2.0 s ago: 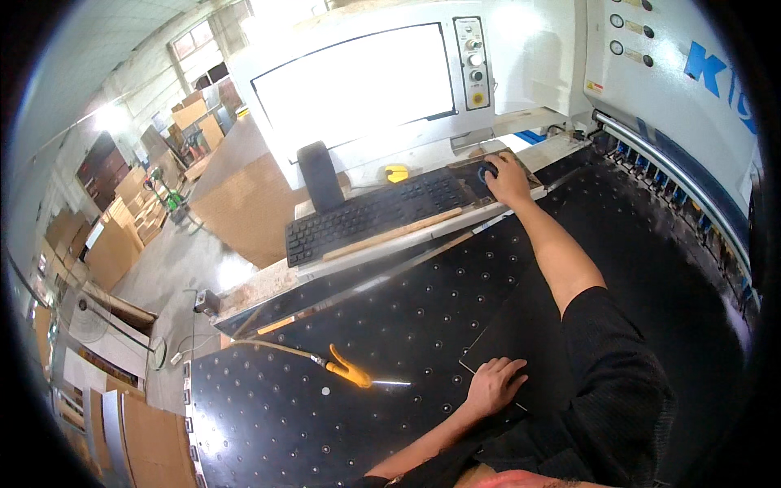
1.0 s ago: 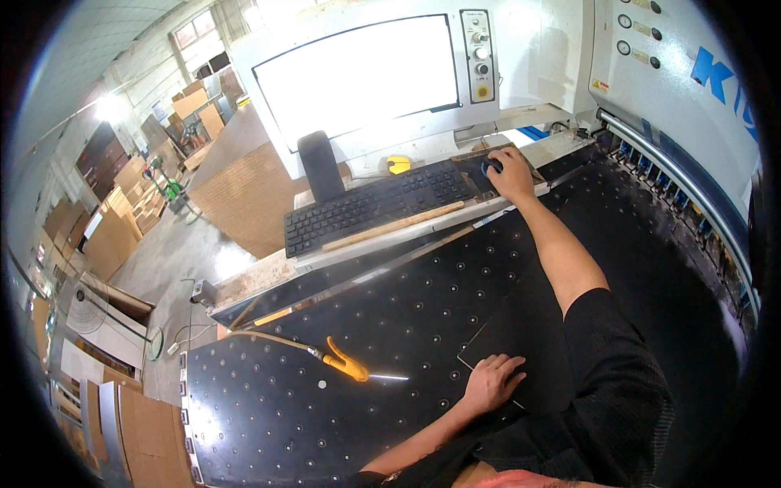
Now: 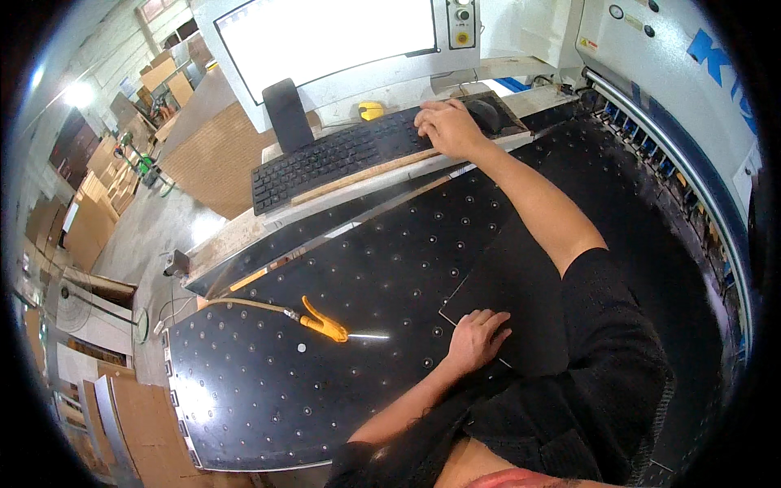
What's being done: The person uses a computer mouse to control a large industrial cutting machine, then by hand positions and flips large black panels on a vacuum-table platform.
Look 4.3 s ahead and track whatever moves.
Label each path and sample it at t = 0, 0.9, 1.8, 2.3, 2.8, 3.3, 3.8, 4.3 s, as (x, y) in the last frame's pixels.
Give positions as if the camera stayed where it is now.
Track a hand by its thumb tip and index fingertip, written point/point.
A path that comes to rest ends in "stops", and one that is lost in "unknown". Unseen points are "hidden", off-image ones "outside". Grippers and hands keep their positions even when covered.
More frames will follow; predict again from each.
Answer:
black computer mouse: (483, 115) (471, 111) (471, 109) (481, 112) (481, 112) (463, 109) (474, 112) (475, 112)
right hand: (425, 127)/(420, 127) (466, 114)/(466, 103) (465, 114)/(468, 97) (438, 118)/(431, 97) (420, 120)/(413, 118) (451, 107)/(449, 99) (469, 118)/(469, 104) (469, 118)/(471, 104)

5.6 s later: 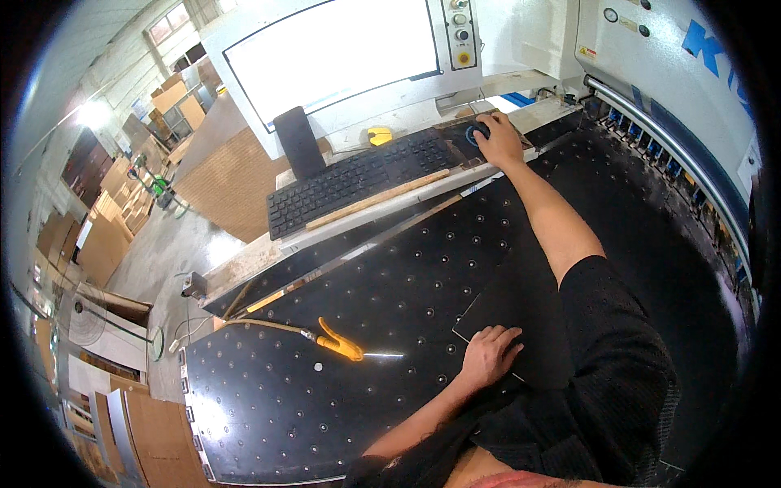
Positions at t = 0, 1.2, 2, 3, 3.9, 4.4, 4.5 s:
right hand: (477, 135)/(480, 119) (476, 136)/(477, 120) (478, 136)/(481, 121) (433, 135)/(430, 134) (483, 136)/(483, 122) stops

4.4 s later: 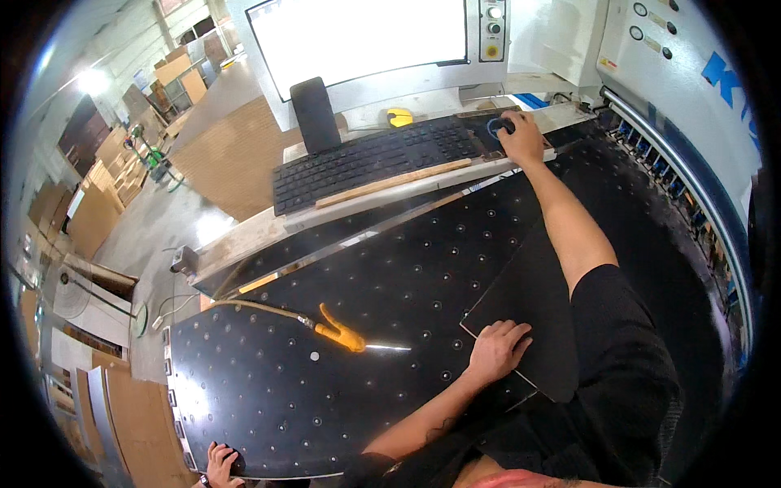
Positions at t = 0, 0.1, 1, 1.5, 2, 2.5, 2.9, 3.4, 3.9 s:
black computer mouse: (505, 124) (505, 123) (499, 118) (520, 130) stops
large black panel: (641, 271) (639, 269) (643, 292) (636, 328) (643, 317) (646, 303) (652, 288) (655, 268) (665, 266)
left hand: (528, 341)/(527, 328) (527, 341)/(527, 328) (515, 334)/(515, 324) (523, 317)/(521, 309) (539, 264)/(538, 257) (532, 254)/(532, 247) (550, 254)/(549, 246) (555, 259)/(556, 248) (549, 259)/(547, 249)
right hand: (502, 130)/(505, 114) (502, 129)/(506, 112) (483, 117)/(503, 102) (602, 373)/(624, 348) unknown

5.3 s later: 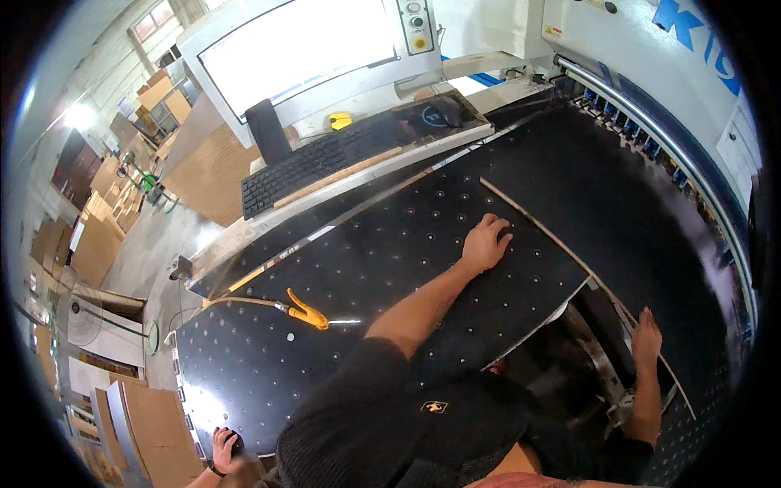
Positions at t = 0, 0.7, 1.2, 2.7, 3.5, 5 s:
large black panel: (635, 238) (622, 296) (616, 363) (643, 477) (642, 448) (632, 270)
left hand: (507, 237)/(505, 224) (510, 336)/(507, 313) (522, 429)/(535, 418) (631, 430)/(610, 432) (601, 430)/(581, 432) (604, 323)/(589, 342)
right hand: (640, 327)/(646, 312) (661, 392)/(664, 403) (650, 354)/(666, 354) outside outside (668, 390)/(687, 382)

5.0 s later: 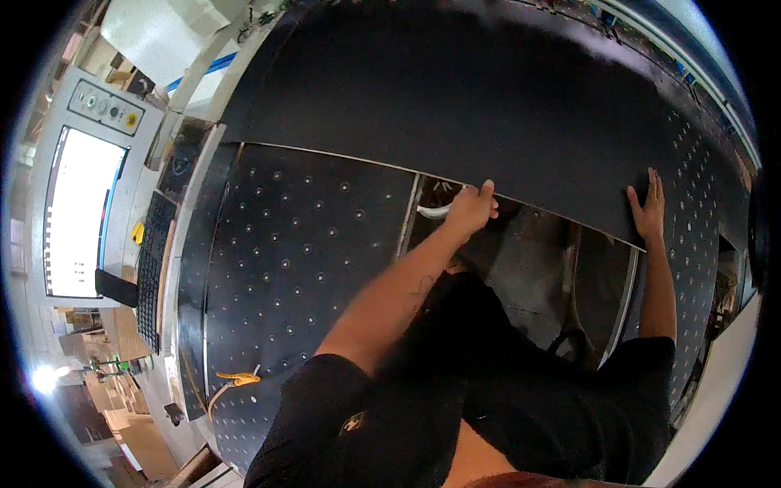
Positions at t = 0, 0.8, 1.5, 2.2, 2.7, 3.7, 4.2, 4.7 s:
large black panel: (488, 104) (501, 78) (538, 62) (424, 56) (400, 48) (412, 59) (461, 58) (422, 70)
small red tool: hidden hidden hidden hidden hidden (343, 271) (139, 210) (146, 209)
left hand: (490, 181)/(491, 208) (500, 125)/(500, 162) (470, 115)/(468, 145) (171, 104)/(147, 102) (134, 108)/(123, 107) (334, 275)/(337, 258) (151, 239)/(140, 233) (389, 296)/(385, 281)
right hand: (633, 190)/(651, 170) (628, 137)/(643, 117) (482, 134)/(498, 91) (501, 128)/(516, 89) (508, 126)/(524, 89) (509, 115)/(525, 81) (506, 113)/(526, 84) (358, 250)/(349, 213)

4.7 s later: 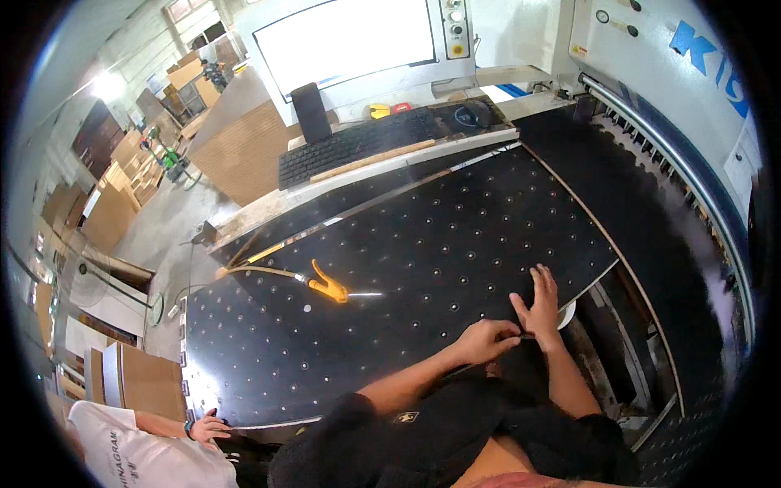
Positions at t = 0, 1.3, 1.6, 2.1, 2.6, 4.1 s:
right hand: (515, 296)/(535, 269) (504, 297)/(525, 273) (506, 292)/(525, 270) (502, 269)/(517, 250) (498, 271)/(512, 250) (476, 111)/(484, 96)

